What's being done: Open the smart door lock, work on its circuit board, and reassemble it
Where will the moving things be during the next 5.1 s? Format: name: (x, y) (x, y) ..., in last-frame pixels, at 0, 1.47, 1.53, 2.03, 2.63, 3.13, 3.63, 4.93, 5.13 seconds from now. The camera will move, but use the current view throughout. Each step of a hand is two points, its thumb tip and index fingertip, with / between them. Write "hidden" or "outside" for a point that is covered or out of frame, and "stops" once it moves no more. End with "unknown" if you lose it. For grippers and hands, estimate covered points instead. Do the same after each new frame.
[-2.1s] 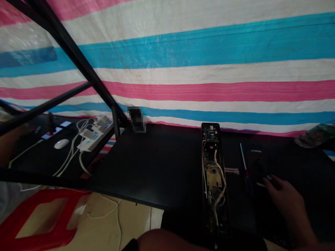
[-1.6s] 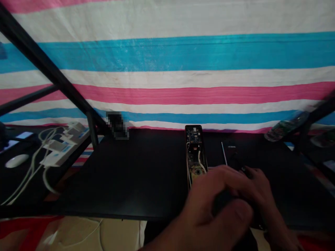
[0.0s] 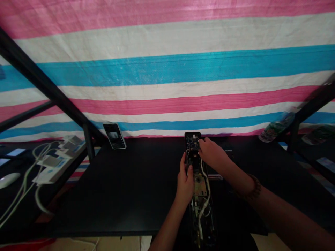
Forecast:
thick white connector cable: (208, 192) (238, 173) (237, 172) (239, 173) (241, 174) (238, 176) (236, 173) stops
right hand: (201, 149)/(200, 148) (200, 150)/(200, 152) (200, 150)/(199, 152) (214, 138)/(212, 138) (233, 137)/(235, 138) (222, 146)/(223, 144) (191, 153)/(186, 151) (190, 154)/(187, 155) (190, 155)/(188, 156)

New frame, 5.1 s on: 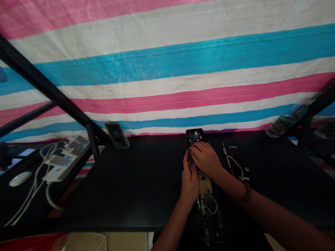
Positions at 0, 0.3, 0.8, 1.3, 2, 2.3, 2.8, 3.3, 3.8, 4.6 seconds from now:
open smart lock body: (204, 183) (204, 183) (205, 182) (205, 182) (205, 184) (205, 185) (200, 187) (200, 188) (200, 192) (202, 180)
right hand: (192, 152)/(190, 153) (192, 151)/(191, 152) (194, 149)/(191, 149) (193, 148)/(189, 148) (192, 147)/(189, 151) (187, 148)/(182, 150) (196, 164)/(191, 161) (196, 164)/(193, 168) (187, 159)/(183, 160) (175, 145)/(175, 145)

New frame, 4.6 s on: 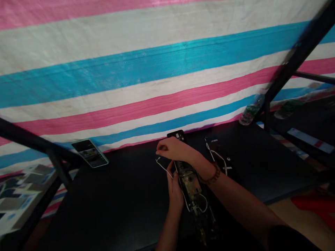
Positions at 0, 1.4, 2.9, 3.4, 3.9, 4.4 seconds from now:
open smart lock body: (190, 182) (190, 180) (186, 176) (188, 176) stops
small brass plate: (192, 183) (194, 182) hidden (169, 189) (171, 194) (171, 194)
left hand: (174, 170)/(172, 162) (192, 181)/(192, 173) (178, 184)/(177, 176) (185, 187)/(181, 172) (184, 188)/(186, 177) (181, 177)/(176, 168)
right hand: (157, 153)/(157, 154) (189, 145)/(187, 152) (192, 182)/(187, 176) (198, 181)/(194, 175) (210, 183)/(204, 177) (197, 177)/(195, 161)

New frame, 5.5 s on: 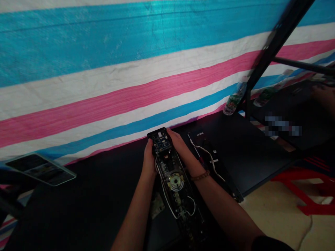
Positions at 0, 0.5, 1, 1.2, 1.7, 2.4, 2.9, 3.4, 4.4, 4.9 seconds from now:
left hand: (152, 137)/(161, 136) (148, 143)/(161, 141) (149, 144)/(159, 143) (148, 145)/(159, 142) (149, 145)/(160, 141) (148, 145)/(158, 147) (148, 143)/(159, 144) (155, 144)/(159, 144) (153, 145)/(158, 145) (152, 144)/(158, 147)
right hand: (167, 127)/(160, 134) (167, 132)/(159, 139) (166, 134)/(160, 142) (166, 135)/(161, 143) unknown

